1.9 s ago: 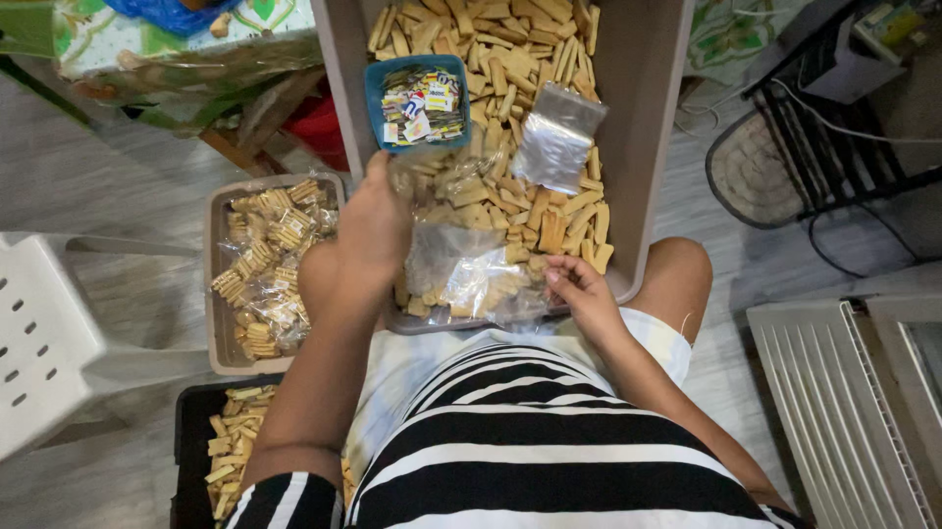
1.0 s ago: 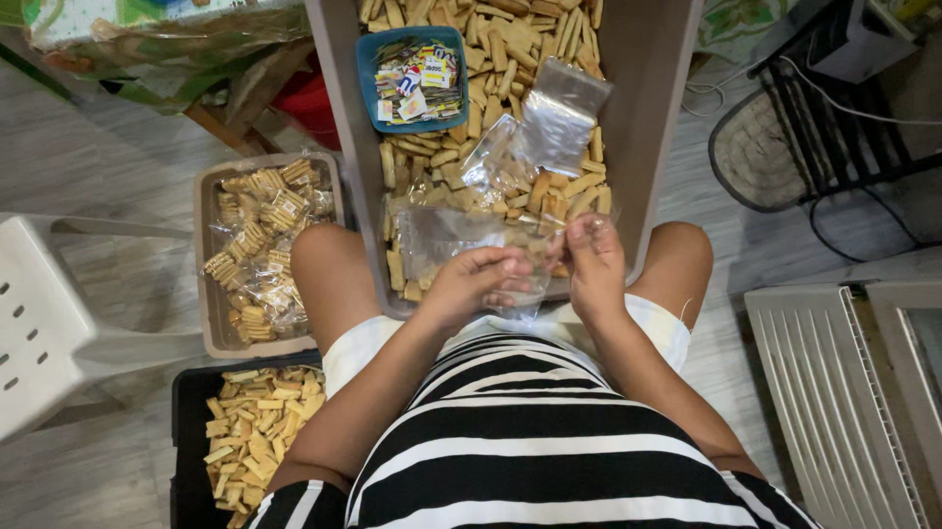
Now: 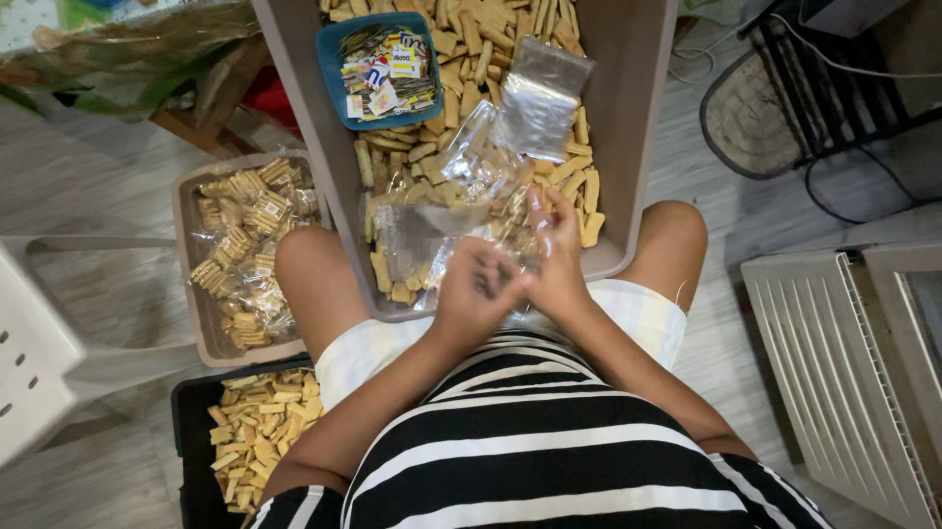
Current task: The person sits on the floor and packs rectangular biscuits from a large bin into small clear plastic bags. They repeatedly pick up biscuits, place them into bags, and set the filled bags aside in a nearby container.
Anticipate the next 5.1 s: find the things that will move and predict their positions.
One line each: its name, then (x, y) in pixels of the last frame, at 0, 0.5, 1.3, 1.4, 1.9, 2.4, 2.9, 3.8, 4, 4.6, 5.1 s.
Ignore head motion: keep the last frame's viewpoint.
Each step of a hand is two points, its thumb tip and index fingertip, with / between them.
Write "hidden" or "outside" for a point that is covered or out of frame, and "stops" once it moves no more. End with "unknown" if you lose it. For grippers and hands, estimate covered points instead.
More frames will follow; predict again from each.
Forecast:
clear plastic bag: (508, 235) (447, 225) (441, 228) (442, 227) (464, 236) (479, 241) (488, 238) (465, 231) (420, 215) (423, 221) (425, 224)
rectangular biscuit: hidden hidden (578, 224) (575, 228) (516, 228) (498, 231) (469, 234) (428, 227) (386, 216) (391, 226) (391, 230)
left hand: (518, 279)/(498, 262) (438, 229)/(436, 228) (448, 235)/(446, 230) (442, 233)/(442, 228) (449, 226)/(457, 221) (467, 233)/(464, 219) (499, 253)/(497, 235) (436, 232)/(437, 219) (388, 222)/(384, 210) (383, 231)/(378, 220) (386, 233)/(382, 223)
right hand: (504, 265)/(526, 194) (559, 192)/(575, 200) (574, 235)/(586, 222) (569, 237)/(582, 221) (513, 247)/(518, 218) (498, 250)/(511, 227) (485, 259)/(488, 229) (512, 256)/(513, 222) (550, 189)/(554, 174) (548, 183)/(541, 165) (519, 186)/(522, 165)

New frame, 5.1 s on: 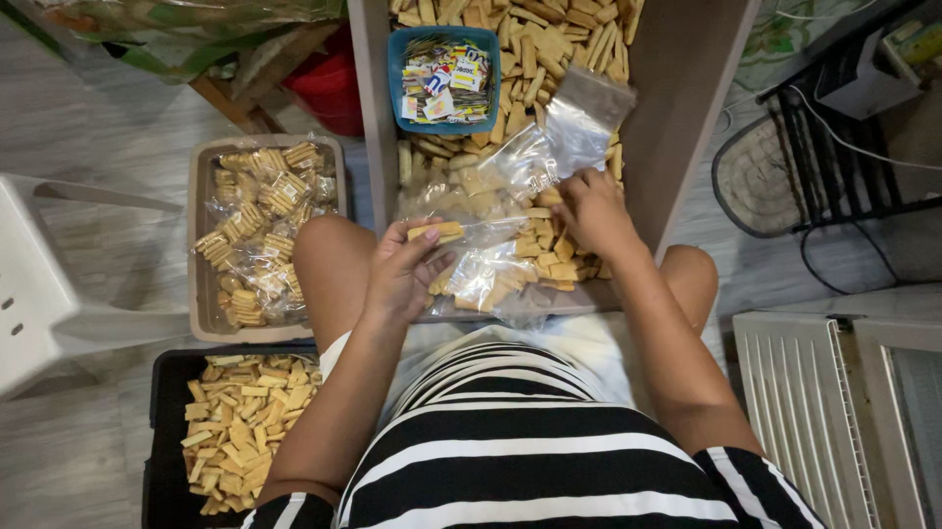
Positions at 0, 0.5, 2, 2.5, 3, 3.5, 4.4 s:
clear plastic bag: (468, 231) (466, 230) (504, 244) (511, 253) (514, 251) (518, 254) (489, 226)
rectangular biscuit: (434, 232) (447, 235) (476, 250) (484, 258) (490, 261) (504, 270) (470, 247)
pair of rectangular biscuits: (553, 197) (590, 221) (528, 237) (514, 247) (509, 242) (513, 245) (466, 224)
left hand: (429, 234)/(425, 224) (439, 235)/(437, 216) (501, 258)/(487, 205) (494, 250)/(498, 213) (507, 256)/(516, 224) (503, 247)/(519, 223) (459, 225)/(460, 208)
right hand: (556, 206)/(561, 187) (588, 236)/(596, 206) (531, 268)/(541, 256) (542, 266)/(543, 250) (532, 279)/(538, 241) (542, 275)/(535, 244) (553, 230)/(555, 214)

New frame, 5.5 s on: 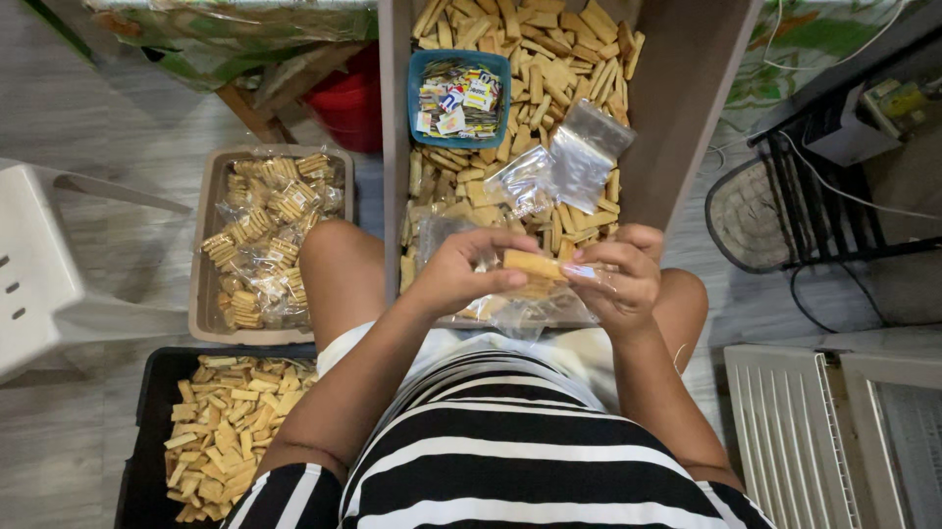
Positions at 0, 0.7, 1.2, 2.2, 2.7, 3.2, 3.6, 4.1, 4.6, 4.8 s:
clear plastic bag: (539, 273) (505, 237) (502, 237) (521, 252) (528, 266) (538, 264) (494, 226) (490, 232) (514, 245) (520, 248)
rectangular biscuit: (533, 264) (476, 220) (471, 221) (490, 226) (511, 244) (529, 245) (472, 212) (467, 216) (493, 229) (500, 232)
rectangular biscuit: hidden hidden (576, 243) (578, 256) (541, 248) (533, 233) (471, 200) (464, 205) (490, 217) (498, 220)
left hand: (519, 284)/(528, 247) (486, 233)/(490, 209) (476, 231)/(479, 211) (488, 232)/(498, 218) (519, 252)/(528, 242) (530, 258)/(544, 246) (480, 227)/(486, 216) (470, 225)/(480, 215) (492, 238)/(506, 229) (497, 241)/(513, 233)
right hand: (561, 281)/(563, 268) (553, 265)/(578, 245) (572, 250)/(577, 245) (597, 269)/(606, 252) (546, 275)/(561, 266) (545, 257)/(572, 257) (580, 235)/(581, 220) (561, 260)/(565, 245) (589, 259)/(596, 240) (594, 263)/(599, 255)

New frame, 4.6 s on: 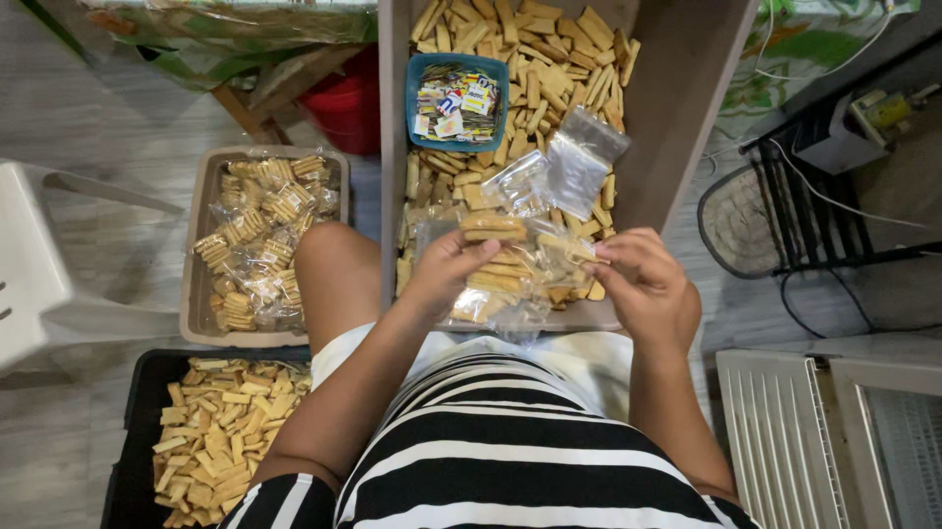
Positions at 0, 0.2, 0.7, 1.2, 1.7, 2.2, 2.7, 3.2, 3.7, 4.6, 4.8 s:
clear plastic bag: (515, 251) (521, 254) (515, 248) (539, 266) (535, 268) (522, 260) (517, 263) (470, 259) (443, 262) (409, 231) (431, 237)
stack of clear plastic bags: (583, 160) (583, 160) (583, 160) (583, 160) (583, 160) (583, 160) (583, 160) (583, 160) (575, 186) (448, 273) (448, 273)
rectangular biscuit: (495, 235) (502, 238) (492, 231) (511, 251) (513, 260) (505, 257) (503, 259) (454, 257) (424, 257) hidden hidden
rectangular biscuit: (492, 223) (500, 226) (490, 219) (512, 238) (512, 248) (505, 247) (503, 249) (454, 247) (424, 248) hidden hidden
rectangular biscuit: (568, 247) (568, 256) (574, 250) (545, 261) (515, 242) (505, 235) (505, 238) (454, 238) (423, 240) (381, 214) (410, 215)
left hand: (493, 244)/(508, 236) (499, 247)/(514, 240) (493, 241)/(506, 228) (511, 263)/(521, 253) (514, 274)/(519, 248) (507, 266)/(510, 238) (507, 268)/(507, 231) (466, 268)/(459, 230) (435, 268)/(425, 231) (404, 238)/(385, 208) (429, 239)/(413, 206)
right hand: (590, 266)/(598, 248) (595, 271)/(600, 263) (605, 269)/(618, 255) (566, 281)/(570, 276) (568, 287)/(567, 275) (566, 291)/(538, 265) (558, 293)/(535, 273) (568, 220)/(548, 204) (594, 165)/(605, 160) (604, 144)/(611, 133) (607, 180)/(608, 165)

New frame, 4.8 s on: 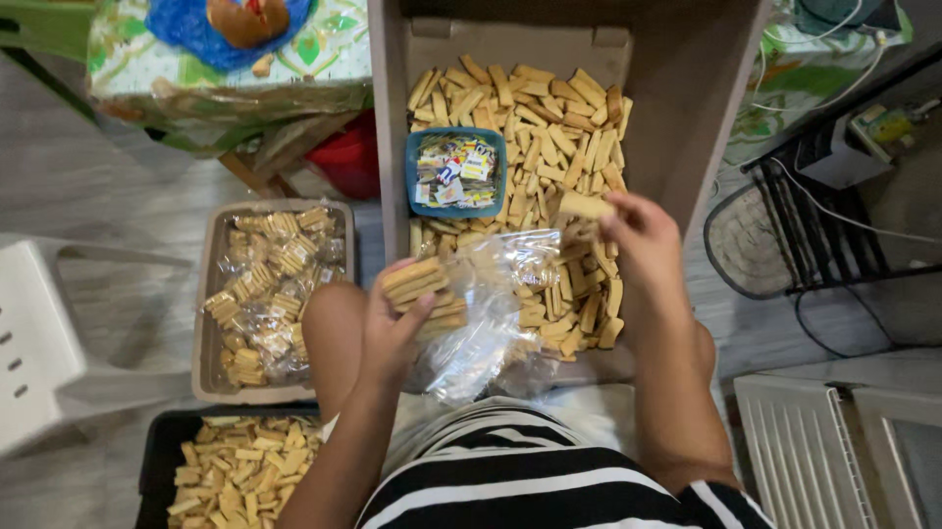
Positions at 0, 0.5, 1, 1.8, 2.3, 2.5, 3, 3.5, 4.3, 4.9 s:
clear plastic bag: (433, 294) (512, 307) (508, 309) (379, 268) (406, 265) (447, 269) (466, 276) (476, 353) (286, 242) (305, 246)
clear plastic bag: (528, 257) (528, 257) (528, 257) (528, 257) (528, 257) (528, 257) (528, 257) (528, 257) (511, 270) (501, 359)
rectangular biscuit: (411, 273) (488, 285) (484, 289) (333, 260) (358, 257) (411, 257) (444, 257) hidden hidden hidden
rectangular biscuit: (586, 207) (537, 316) (497, 315) hidden hidden hidden hidden hidden hidden hidden
small paper label: hidden hidden hidden hidden (473, 194) (479, 260) (462, 284) hidden hidden hidden
left hand: (430, 297)/(413, 263) (498, 317)/(492, 277) (498, 322)/(490, 277) (358, 271)/(348, 255) (374, 271)/(361, 251) (424, 279)/(412, 254) (442, 280)/(443, 259) (469, 359)/(475, 342) (328, 255)/(265, 237) (520, 339)/(509, 330)
right hand: (606, 223)/(607, 206) (562, 323)/(563, 317) (539, 336)/(525, 322) (453, 160)/(464, 146) (489, 191)/(489, 188) (497, 254)/(489, 247) (497, 328)/(487, 288) (530, 293)/(522, 288) (549, 251)/(543, 253) (518, 329)/(533, 319)

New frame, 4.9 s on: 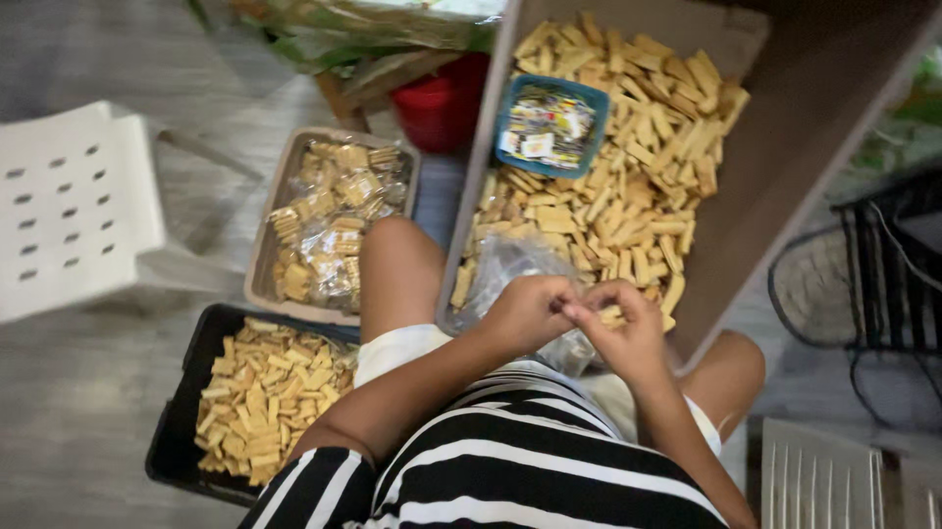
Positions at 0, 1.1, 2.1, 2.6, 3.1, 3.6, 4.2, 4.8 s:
clear plastic bag: (571, 326) (569, 305) (532, 269) (542, 265) (547, 265) (565, 251) (592, 282) (589, 267)
pair of rectangular biscuits: hidden hidden (634, 287) (607, 295) (589, 286) (564, 279) (581, 268) (577, 256)
left hand: (582, 318)/(572, 308) (543, 273)/(548, 276) (522, 264)/(527, 259) (539, 268)/(538, 251) (565, 285)/(547, 238) (563, 282)/(552, 240) (593, 320)/(599, 297) (566, 266)/(569, 255)
right hand: (583, 308)/(601, 301) (623, 298)/(634, 285) (631, 288)/(641, 281) (611, 311)/(621, 288) (586, 312)/(602, 304) (569, 315)/(592, 291) (601, 298)/(601, 281) (606, 281)/(602, 267)

